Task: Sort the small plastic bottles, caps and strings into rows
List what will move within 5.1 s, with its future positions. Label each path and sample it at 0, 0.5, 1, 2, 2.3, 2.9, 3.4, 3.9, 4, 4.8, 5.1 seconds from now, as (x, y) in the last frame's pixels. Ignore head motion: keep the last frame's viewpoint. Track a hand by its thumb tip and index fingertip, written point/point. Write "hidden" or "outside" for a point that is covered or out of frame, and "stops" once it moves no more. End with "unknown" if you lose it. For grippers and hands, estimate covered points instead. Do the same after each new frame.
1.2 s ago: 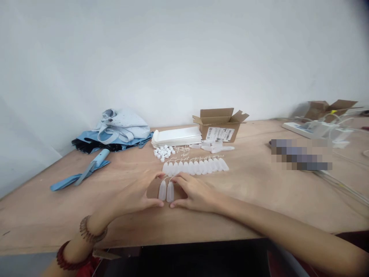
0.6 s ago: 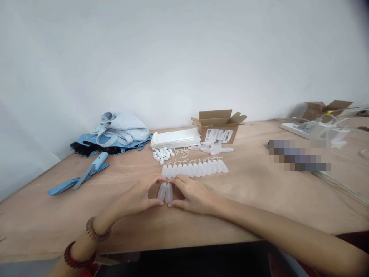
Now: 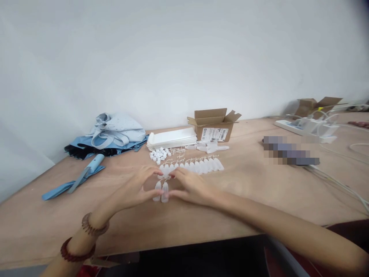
small translucent plastic bottle: hidden hidden hidden (189, 157) (188, 157) (189, 156) (189, 157) (190, 158) (189, 158) (173, 194) (172, 195)
thin pale string: hidden hidden (179, 140) (183, 151) (183, 151) (185, 151) (188, 150) (189, 150) (188, 149) (174, 183) (174, 184)
left hand: (163, 191)/(164, 175) (179, 149)/(184, 150) (178, 141)/(180, 140) (182, 152)/(184, 153) (182, 153)/(185, 152) (184, 154)/(190, 152) (184, 153)/(190, 152) (194, 164)/(193, 150) (194, 165)/(193, 153) (174, 202)/(172, 185) (174, 207)/(172, 187)
right hand: (166, 196)/(168, 179) (193, 146)/(192, 145) (191, 147)/(191, 146) (191, 159)/(190, 155) (190, 161)/(188, 157) (192, 159)/(189, 152) (189, 158)/(187, 153) (189, 156)/(187, 151) (188, 157)/(186, 154) (177, 187)/(179, 194) (178, 190)/(178, 197)

